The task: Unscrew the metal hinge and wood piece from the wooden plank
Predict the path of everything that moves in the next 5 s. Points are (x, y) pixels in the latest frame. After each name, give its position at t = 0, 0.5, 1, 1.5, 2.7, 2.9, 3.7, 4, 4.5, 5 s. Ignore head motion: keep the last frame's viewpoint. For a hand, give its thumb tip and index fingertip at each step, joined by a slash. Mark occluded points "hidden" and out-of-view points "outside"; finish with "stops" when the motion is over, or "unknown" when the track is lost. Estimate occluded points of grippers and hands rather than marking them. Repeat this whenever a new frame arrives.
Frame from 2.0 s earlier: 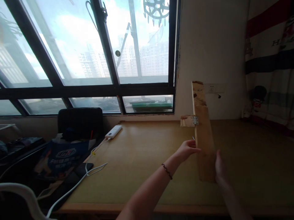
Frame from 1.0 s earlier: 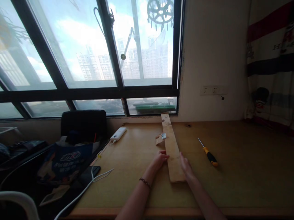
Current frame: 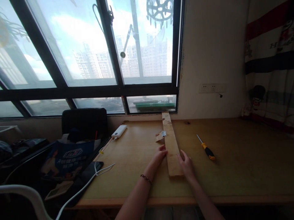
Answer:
yellow and black screwdriver: (206, 149) (206, 147) (206, 149) (188, 129) (171, 122) (171, 122) (169, 122) (168, 122) (171, 122) (171, 122)
left hand: (169, 152)/(167, 146) (161, 148)/(159, 143) (159, 140)/(157, 138) (163, 134)/(162, 132) (163, 133)/(164, 132) unknown
right hand: (180, 154)/(181, 150) (207, 151)/(209, 147) (206, 151)/(208, 148) (193, 137)/(190, 129) (170, 120)/(171, 124) (170, 120)/(171, 124) (166, 122)/(169, 121) (166, 123)/(169, 121) (169, 120)/(173, 121) (170, 120)/(173, 121)

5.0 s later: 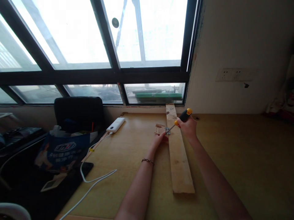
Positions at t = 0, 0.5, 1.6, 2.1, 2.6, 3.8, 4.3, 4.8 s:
yellow and black screwdriver: (180, 120) (179, 120) (178, 121) (181, 120) (181, 120) (178, 120) (190, 130) (199, 147)
right hand: (178, 118)/(181, 119) (176, 118)/(181, 119) (173, 119)/(180, 118) (177, 118)/(182, 119) (179, 117)/(182, 118) (174, 120)/(178, 120) (190, 131)/(188, 127) (203, 148)/(195, 146)

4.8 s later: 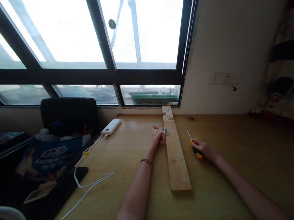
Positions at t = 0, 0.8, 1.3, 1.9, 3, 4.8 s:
right hand: (198, 147)/(190, 145) (166, 139)/(167, 124) (162, 137)/(164, 126) (163, 136)/(164, 127) (163, 135)/(164, 127) (162, 138)/(164, 127)

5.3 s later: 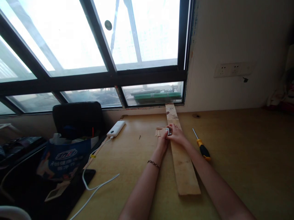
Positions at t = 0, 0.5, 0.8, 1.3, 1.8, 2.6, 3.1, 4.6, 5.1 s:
small wood piece: (160, 132) (160, 132) (160, 132) (160, 132) hidden hidden (161, 134) (125, 136) (133, 138)
left hand: (167, 131)/(167, 127) (167, 131)/(166, 128) (167, 131)/(167, 128) (162, 131)/(157, 126) (166, 130)/(166, 129) (167, 129)/(166, 129) (152, 127)/(153, 128) (120, 136)/(120, 136) (127, 139)/(127, 139)

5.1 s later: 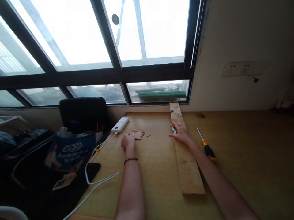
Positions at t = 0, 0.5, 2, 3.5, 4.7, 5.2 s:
yellow and black screwdriver: (206, 145) (206, 145) (205, 144) (188, 115) stops
left hand: (131, 135)/(131, 135) (147, 134)/(142, 133) (169, 127)/(170, 128) (176, 129)/(176, 130) stops
right hand: (170, 135)/(171, 125) (170, 135)/(171, 125) (203, 145)/(206, 141) (185, 112)/(186, 117) (183, 113)/(184, 116) (181, 114)/(184, 116)

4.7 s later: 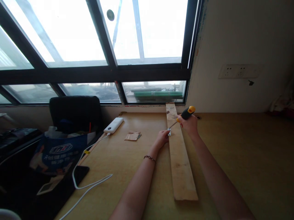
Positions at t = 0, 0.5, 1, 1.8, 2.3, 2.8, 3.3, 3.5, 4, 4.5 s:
right hand: (178, 115)/(179, 117) (176, 116)/(178, 118) (175, 117)/(180, 120) (178, 116)/(181, 121) (173, 123)/(175, 120) (175, 122)/(176, 117) (174, 119)/(180, 117) (176, 120)/(180, 117) (174, 119)/(181, 116) (174, 118)/(181, 117)

